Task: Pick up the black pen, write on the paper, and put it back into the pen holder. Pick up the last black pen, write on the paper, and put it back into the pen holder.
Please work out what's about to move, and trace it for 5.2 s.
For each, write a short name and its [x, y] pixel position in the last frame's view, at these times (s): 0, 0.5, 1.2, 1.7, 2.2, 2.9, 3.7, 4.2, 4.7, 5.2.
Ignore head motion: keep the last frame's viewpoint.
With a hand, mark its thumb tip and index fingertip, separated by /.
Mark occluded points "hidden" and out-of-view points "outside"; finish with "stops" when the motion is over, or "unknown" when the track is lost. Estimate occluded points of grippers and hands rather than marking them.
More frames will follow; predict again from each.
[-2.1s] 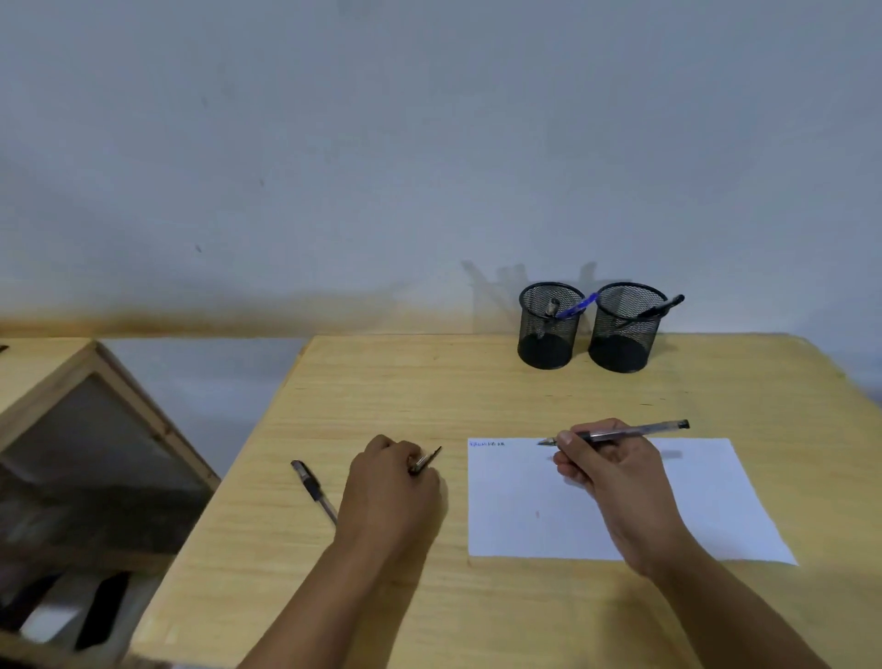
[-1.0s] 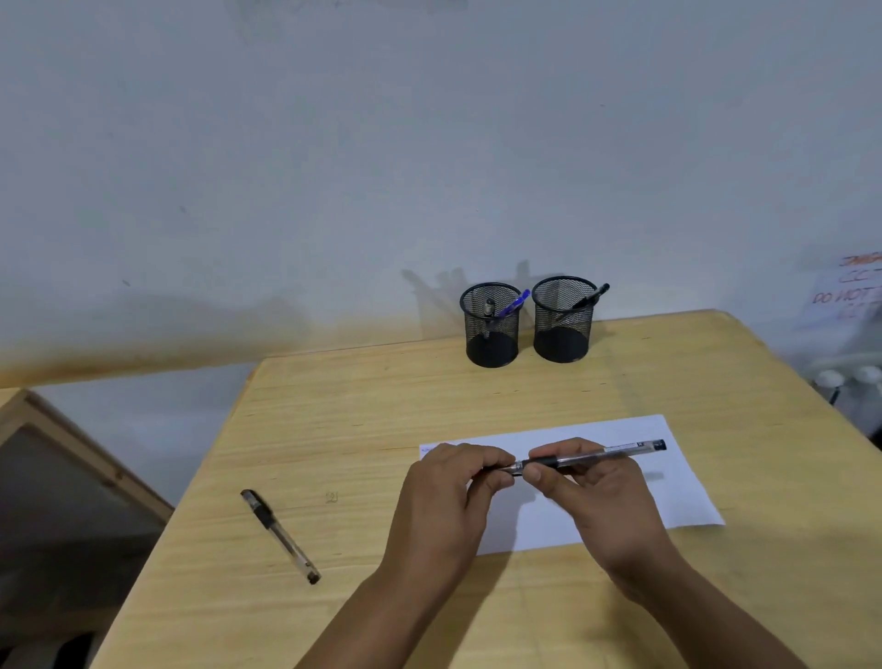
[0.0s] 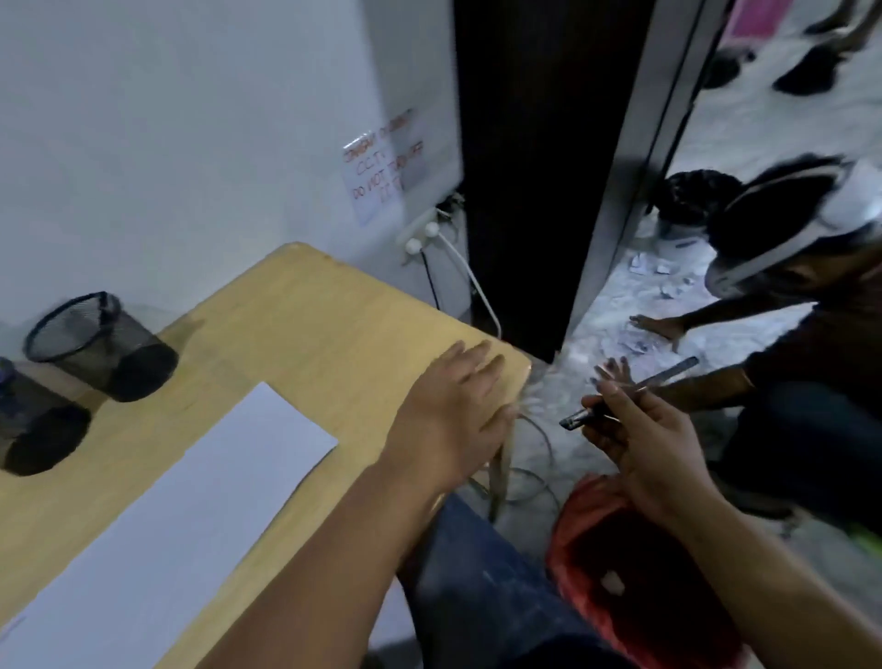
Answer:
black pen with clear barrel: [631, 392] [690, 578] hidden hidden hidden hidden hidden hidden hidden hidden
black pen with clear barrel: outside outside outside outside outside outside outside outside [87, 627] [56, 578]
pen cap with black clip: [575, 419] [647, 587] hidden hidden hidden hidden hidden hidden hidden hidden
left hand: [513, 399]/[497, 356] [515, 398]/[512, 364] [506, 382]/[493, 340] [213, 454]/[198, 398] outside outside outside outside outside outside
right hand: [604, 386]/[594, 393] [664, 560]/[662, 586] [636, 429]/[627, 428] [361, 388]/[344, 387] outside outside outside outside [60, 602]/[26, 592] [31, 623]/[0, 581]

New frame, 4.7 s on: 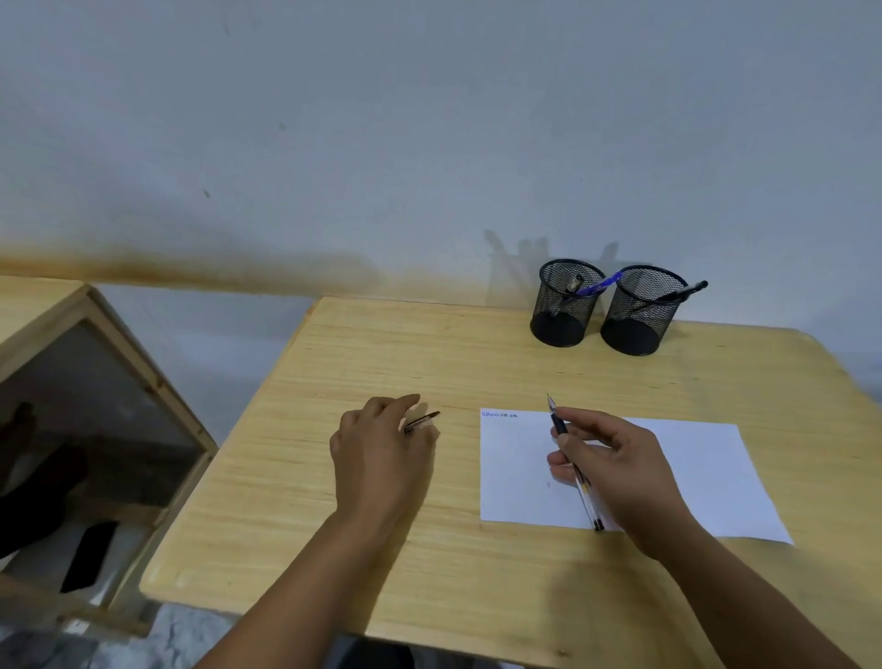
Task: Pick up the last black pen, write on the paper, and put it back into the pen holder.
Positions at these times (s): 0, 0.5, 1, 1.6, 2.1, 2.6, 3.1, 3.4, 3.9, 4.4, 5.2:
black pen with clear barrel: [576, 466] [593, 425] [584, 406] [580, 398] [575, 398] [576, 399] [578, 398] [579, 399] [580, 396] [581, 397] [620, 393]
left hand: [426, 423]/[423, 395] [500, 483]/[490, 448] [499, 484]/[488, 444] [500, 483]/[489, 445] [500, 483]/[489, 446] [500, 482]/[489, 443] [500, 482]/[489, 443] [500, 482]/[489, 443] [500, 483]/[489, 444] [500, 481]/[489, 443] [502, 473]/[494, 432]
right hand: [563, 435]/[557, 413] [551, 431]/[556, 396] [541, 408]/[543, 398] [536, 406]/[540, 408] [533, 406]/[537, 407] [535, 407]/[541, 410] [537, 408]/[543, 410] [537, 407]/[543, 409] [538, 407]/[544, 409] [539, 408]/[546, 412] [567, 401]/[574, 401]

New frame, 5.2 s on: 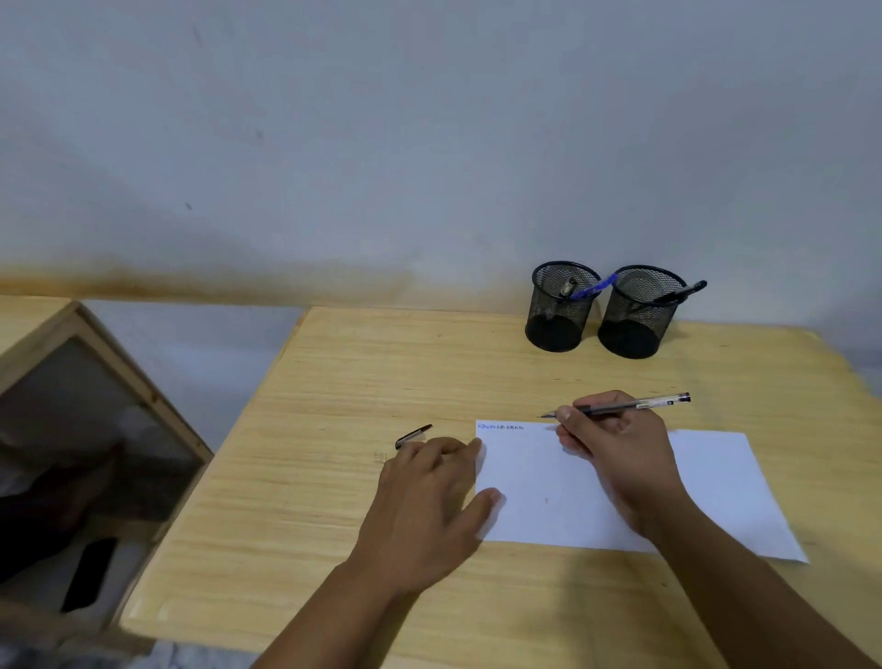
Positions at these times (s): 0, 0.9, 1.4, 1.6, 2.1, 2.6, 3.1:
black pen with clear barrel: [616, 407] [666, 414] [673, 432] [675, 440] [700, 406] [714, 296] [686, 286]
pen cap with black clip: [412, 436] [511, 420] [580, 435] [578, 438] [629, 428] [693, 284] hidden
left hand: [496, 490]/[488, 446] [517, 431]/[523, 414] [588, 444]/[608, 432] [584, 442]/[601, 430] [634, 440]/[644, 420] [662, 352]/[636, 330] [664, 325]/[633, 308]
right hand: [563, 412]/[570, 412] [595, 425]/[602, 421] [600, 440]/[608, 430] [601, 446]/[608, 433] [651, 424]/[654, 417] [763, 309]/[749, 311] [691, 285]/[687, 281]

